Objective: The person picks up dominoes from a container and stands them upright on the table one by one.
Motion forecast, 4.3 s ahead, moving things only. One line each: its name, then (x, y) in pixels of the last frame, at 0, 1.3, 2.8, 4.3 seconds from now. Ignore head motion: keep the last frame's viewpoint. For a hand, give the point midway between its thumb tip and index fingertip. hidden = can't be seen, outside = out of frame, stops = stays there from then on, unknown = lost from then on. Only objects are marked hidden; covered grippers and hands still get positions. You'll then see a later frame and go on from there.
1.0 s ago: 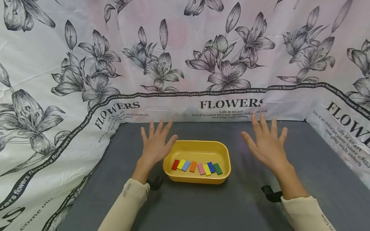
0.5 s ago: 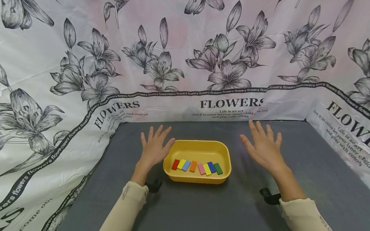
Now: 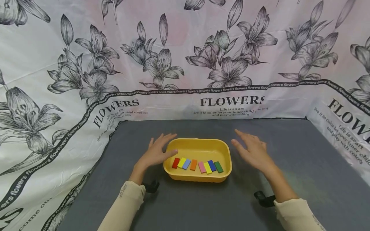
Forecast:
green domino: (219, 167) (219, 167) (216, 164) (214, 152)
right hand: (236, 134) (219, 155) (221, 166) (216, 153)

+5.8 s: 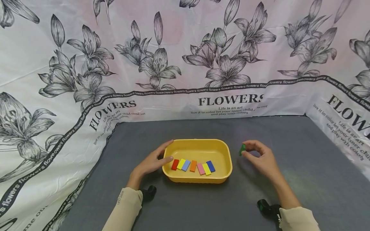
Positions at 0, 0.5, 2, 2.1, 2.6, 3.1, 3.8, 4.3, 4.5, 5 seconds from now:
green domino: (242, 150) (242, 157) (242, 160) stops
right hand: (244, 148) (243, 156) (242, 159) (242, 159) (242, 159) (243, 157) (236, 145) (224, 148) (220, 151) (212, 157)

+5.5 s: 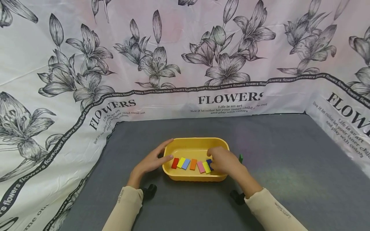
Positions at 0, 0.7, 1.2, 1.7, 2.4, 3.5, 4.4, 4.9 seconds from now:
dark blue domino: (210, 165) (210, 163) (209, 162) (209, 161) (208, 162) (207, 151) (232, 142) (247, 147)
right hand: (212, 160) (212, 162) (212, 162) (213, 163) (212, 162) (208, 150) (234, 141) (248, 145)

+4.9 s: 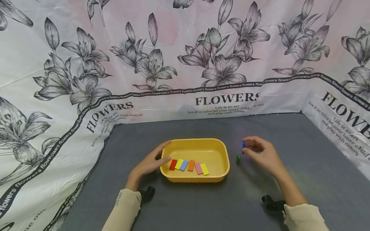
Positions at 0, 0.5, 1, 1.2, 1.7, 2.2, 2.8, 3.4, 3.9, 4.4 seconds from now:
dark blue domino: (244, 147) (245, 156) (244, 158) stops
right hand: (244, 145) (246, 154) (245, 157) (245, 157) (245, 158) (244, 158) (245, 158) (242, 150) (225, 151) (209, 159)

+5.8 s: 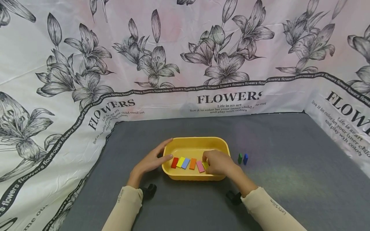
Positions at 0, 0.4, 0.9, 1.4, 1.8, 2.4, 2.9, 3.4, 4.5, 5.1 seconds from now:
yellow domino: (206, 166) (206, 166) (205, 165) (205, 163) (206, 163) (205, 156) (212, 147) (228, 142) (256, 153) (253, 159)
right hand: (208, 166) (209, 166) (208, 166) (210, 165) (209, 165) (206, 157) (213, 147) (230, 141) (258, 151) (255, 157)

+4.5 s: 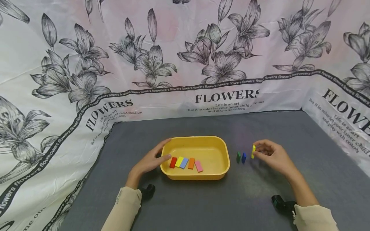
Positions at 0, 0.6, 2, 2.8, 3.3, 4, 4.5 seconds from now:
yellow domino: (253, 151) (250, 157) stops
right hand: (255, 149) (253, 156) (253, 151) (235, 144) (218, 149) (202, 157) (202, 160)

